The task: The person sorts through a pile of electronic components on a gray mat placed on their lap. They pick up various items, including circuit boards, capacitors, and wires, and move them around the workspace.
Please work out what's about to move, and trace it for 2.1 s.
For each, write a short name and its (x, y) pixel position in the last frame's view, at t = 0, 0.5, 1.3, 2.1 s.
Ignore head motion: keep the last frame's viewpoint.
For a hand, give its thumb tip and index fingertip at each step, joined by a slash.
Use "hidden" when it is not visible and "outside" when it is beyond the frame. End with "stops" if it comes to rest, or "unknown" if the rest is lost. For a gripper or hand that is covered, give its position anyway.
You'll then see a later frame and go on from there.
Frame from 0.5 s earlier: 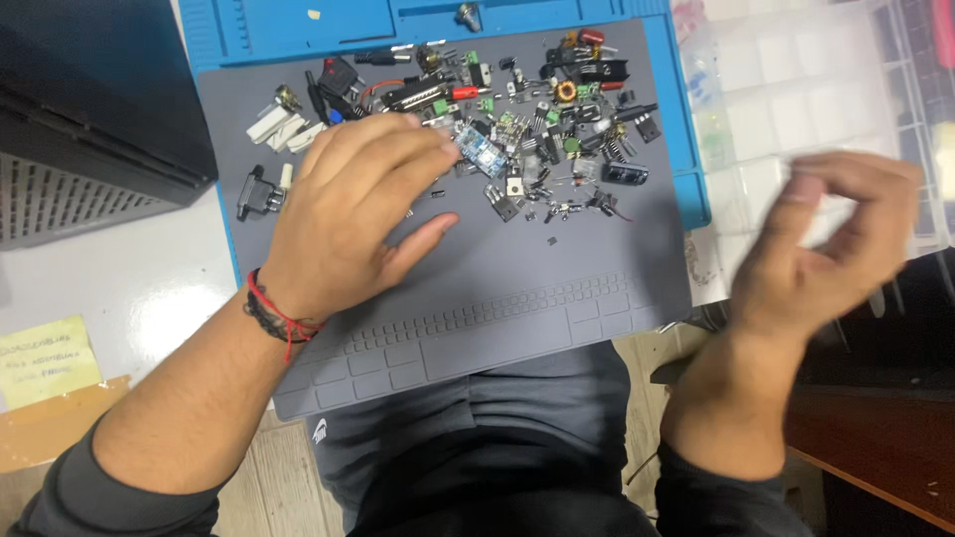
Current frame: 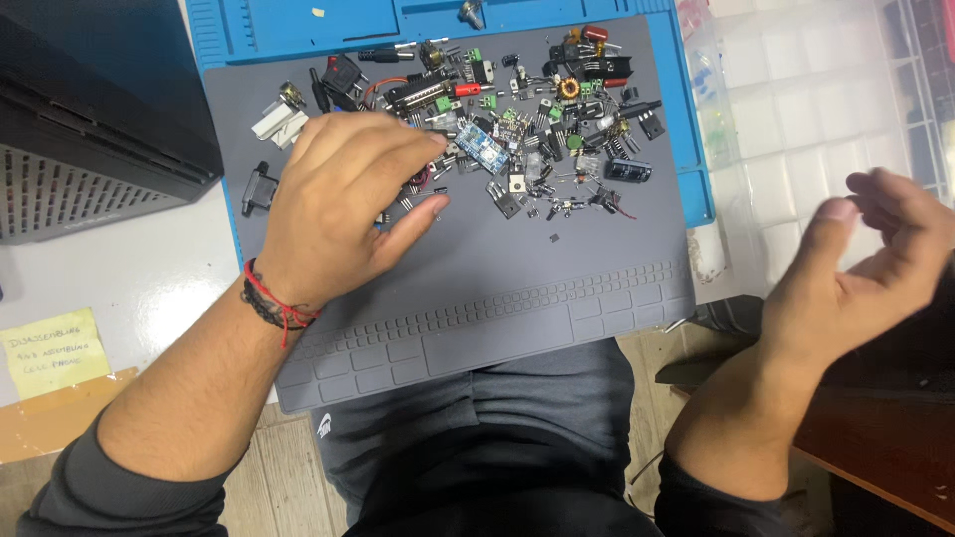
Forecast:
left hand: (449, 194)/(437, 151) (459, 239)/(445, 210) (455, 235)/(436, 210) (482, 327)/(437, 288)
right hand: (841, 204)/(871, 186) (498, 514)/(530, 454) (503, 314)/(545, 303) (476, 154)/(479, 112)

